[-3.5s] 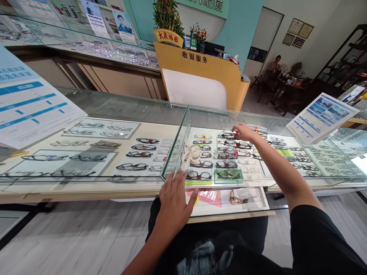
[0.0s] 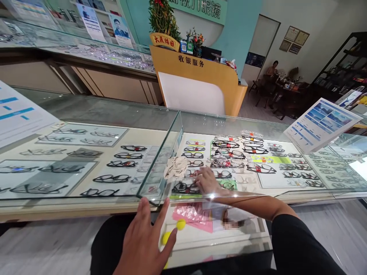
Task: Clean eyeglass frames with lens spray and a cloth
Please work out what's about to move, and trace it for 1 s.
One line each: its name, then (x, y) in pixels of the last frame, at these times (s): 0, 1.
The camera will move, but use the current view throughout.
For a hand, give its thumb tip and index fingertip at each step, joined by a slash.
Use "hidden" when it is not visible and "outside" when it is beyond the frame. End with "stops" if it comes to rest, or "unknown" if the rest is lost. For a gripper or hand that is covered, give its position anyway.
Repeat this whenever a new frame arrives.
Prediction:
clear pinkish eyeglass frame: (196, 176) (222, 127)
right hand: (193, 188)/(190, 188) (226, 128)/(225, 132)

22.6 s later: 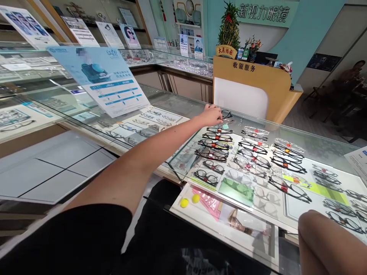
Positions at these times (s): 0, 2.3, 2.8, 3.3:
left hand: (222, 121)/(220, 122) (222, 122)/(224, 123) (216, 122)/(218, 126) (184, 177)/(178, 182)

